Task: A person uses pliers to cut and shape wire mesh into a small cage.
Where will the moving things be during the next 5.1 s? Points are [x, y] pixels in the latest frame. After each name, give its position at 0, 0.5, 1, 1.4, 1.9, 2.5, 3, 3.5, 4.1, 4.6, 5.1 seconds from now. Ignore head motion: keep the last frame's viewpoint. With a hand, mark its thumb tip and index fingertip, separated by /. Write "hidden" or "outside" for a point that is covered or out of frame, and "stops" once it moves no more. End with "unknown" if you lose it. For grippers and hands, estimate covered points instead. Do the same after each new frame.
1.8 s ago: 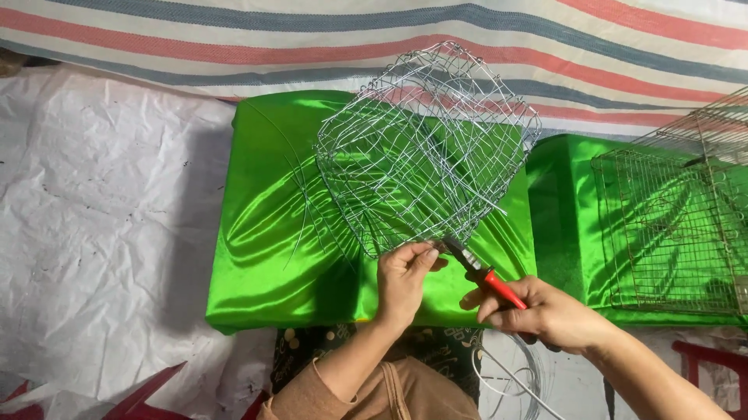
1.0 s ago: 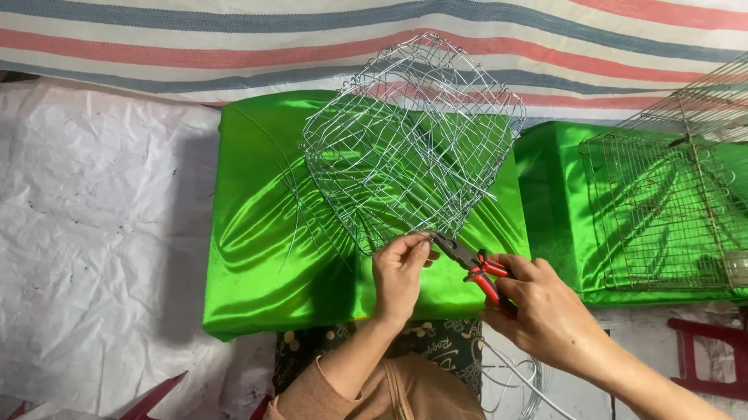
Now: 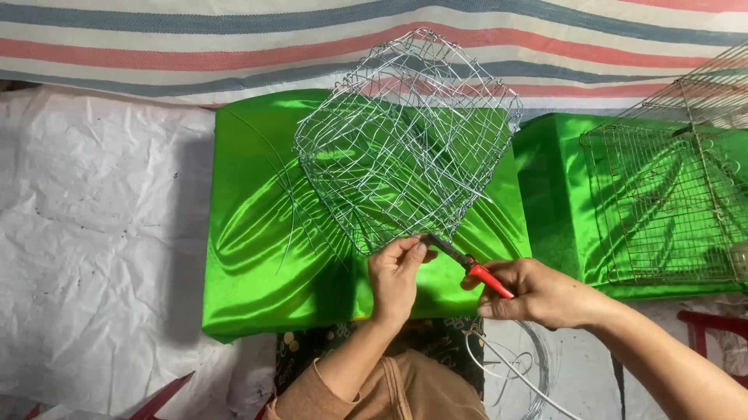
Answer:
silver wire mesh cage: [407, 140] [408, 131] [412, 127] [417, 127] [415, 125] [429, 123] [431, 122] [429, 120] [427, 124] [422, 123] [413, 132]
red-handled pliers: [473, 268] [484, 281] [485, 283] [477, 279] [471, 271] [454, 267] [456, 264] [458, 262] [455, 264] [458, 270] [491, 256]
left hand: [421, 244]/[426, 239] [421, 230]/[428, 224] [432, 224]/[427, 216] [416, 229]/[416, 220] [426, 227]/[439, 210] [427, 226]/[446, 213] [425, 225]/[439, 213] [426, 225]/[432, 214] [419, 232]/[437, 200] [417, 227]/[436, 202] [415, 223]/[427, 200]
right hand: [482, 319]/[493, 320] [476, 322]/[461, 319] [468, 320]/[452, 315] [457, 322]/[443, 315] [438, 313]/[419, 292] [410, 333]/[399, 297] [410, 317]/[402, 300] [414, 316]/[405, 300] [415, 312]/[406, 304] [418, 326]/[402, 303] [455, 291]/[471, 298]

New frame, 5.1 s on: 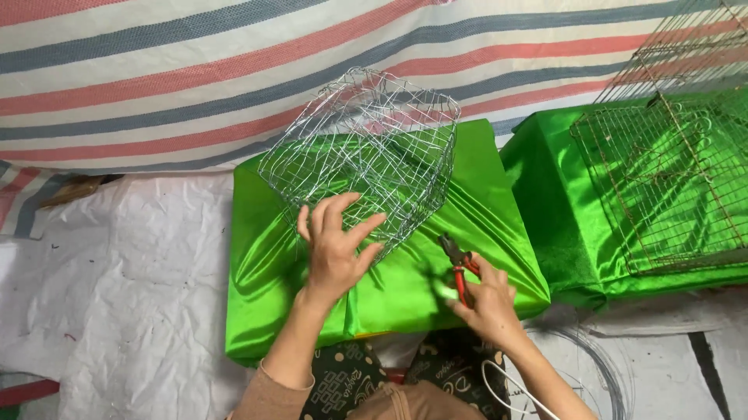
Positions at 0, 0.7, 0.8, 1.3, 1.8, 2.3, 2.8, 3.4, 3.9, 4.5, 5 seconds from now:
silver wire mesh cage: [362, 162] [362, 166] [361, 167] [358, 172] [368, 202] [367, 196] stops
left hand: [381, 241]/[383, 219] [356, 208]/[290, 208] [351, 206]/[293, 206] [298, 205]/[255, 188] [306, 243]/[257, 213] [344, 266]/[339, 263] [341, 263]/[335, 266] [349, 265]/[337, 261] [336, 256]/[339, 242] [332, 265]/[331, 256] [355, 249]/[354, 253]
right hand: [451, 305]/[469, 311] [466, 176]/[477, 161] [481, 134]/[493, 127] [470, 170]/[479, 143] [466, 252]/[501, 218] [349, 257]/[360, 237] [355, 250]/[362, 246] [370, 263]/[375, 249] [366, 261]/[370, 250] [374, 254]/[373, 256] [438, 266]/[439, 268]

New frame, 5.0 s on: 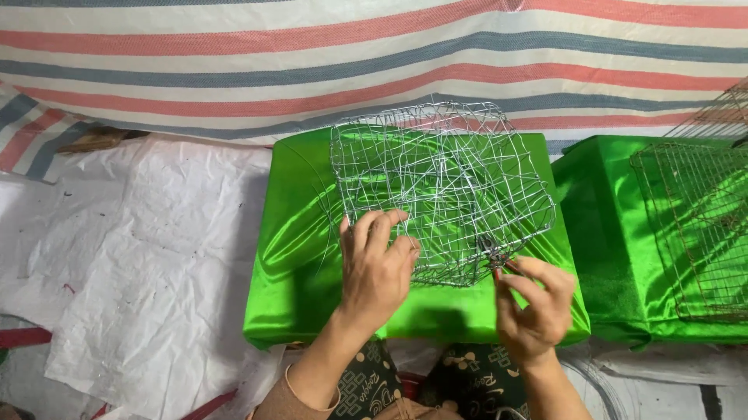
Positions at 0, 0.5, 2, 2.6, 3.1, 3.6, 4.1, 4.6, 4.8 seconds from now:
red-handled pliers: [500, 264] [502, 264] [434, 309] [440, 303] [451, 314] [451, 301] [449, 298] [447, 298] [458, 296]
right hand: [498, 276]/[504, 277] [494, 278]/[504, 275] [424, 354]/[423, 345] [435, 343]/[442, 340] [427, 343]/[419, 329] [431, 325]/[439, 305] [434, 328]/[430, 311] [424, 326]/[423, 305] [428, 322]/[436, 300]

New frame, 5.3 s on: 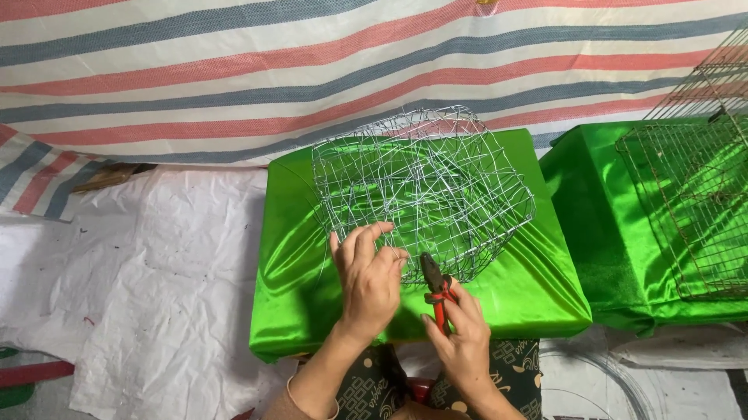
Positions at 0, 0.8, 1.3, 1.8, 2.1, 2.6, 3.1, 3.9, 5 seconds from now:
red-handled pliers: [441, 295] [443, 298] [442, 300] [523, 289] [517, 265] stops
left hand: [402, 254]/[403, 259] [371, 254]/[378, 235] [381, 260]/[385, 245] [403, 248]/[398, 245] [407, 248]/[403, 246] [400, 235]/[402, 238] [405, 252]/[401, 247] [410, 257]/[402, 265] [399, 248]/[397, 254]
right hand: [425, 321]/[427, 302] [431, 335]/[420, 312] [430, 339]/[420, 319] [504, 313]/[513, 299] [508, 287]/[520, 278] [496, 263]/[496, 253] [428, 269]/[427, 251] [413, 269]/[410, 245] [417, 254]/[418, 248]

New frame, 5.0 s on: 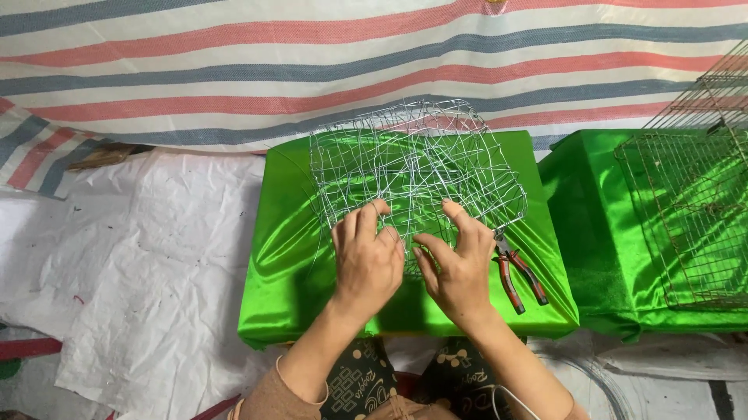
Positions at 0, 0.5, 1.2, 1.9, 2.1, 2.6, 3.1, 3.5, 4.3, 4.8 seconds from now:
left hand: [397, 237]/[395, 242] [395, 249]/[393, 254] [396, 255]/[397, 243] [381, 247]/[390, 248] [380, 251]/[391, 250] [385, 245]/[389, 244] [386, 242]/[389, 245] [390, 254]/[398, 251] [384, 247]/[400, 251] [391, 252]/[401, 258]
right hand: [414, 243]/[416, 238] [410, 239]/[414, 239] [414, 239]/[418, 238] [422, 242]/[424, 236] [422, 241]/[423, 238] [416, 247]/[417, 240] [412, 246]/[401, 228] [426, 259]/[418, 247] [424, 243]/[420, 240] [414, 243]/[431, 243]

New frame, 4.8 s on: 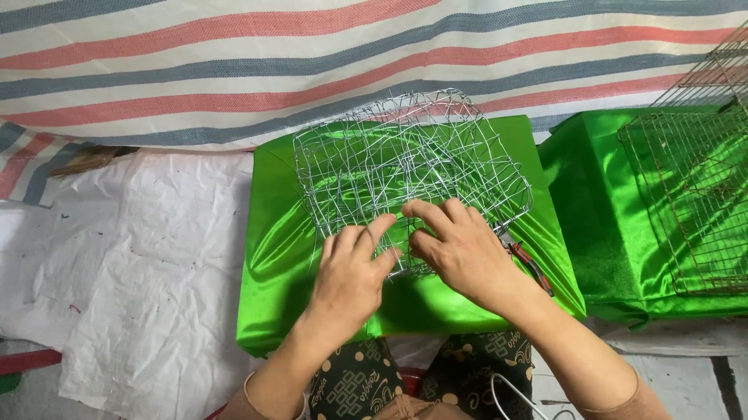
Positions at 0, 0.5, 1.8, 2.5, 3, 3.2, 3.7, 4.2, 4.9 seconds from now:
left hand: [383, 254]/[395, 260] [387, 255]/[392, 252] [365, 259]/[362, 249] [384, 242]/[394, 237] [388, 239]/[395, 227] [391, 242]/[393, 232] [379, 254]/[384, 248] [400, 241]/[400, 240] [397, 242]/[403, 229]
right hand: [407, 244]/[425, 243] [424, 244]/[417, 241] [417, 250]/[425, 244] [417, 238]/[422, 243] [423, 235]/[429, 246] [425, 234]/[424, 234] [436, 229]/[431, 232] [432, 234]/[434, 233] [434, 236]/[434, 226]

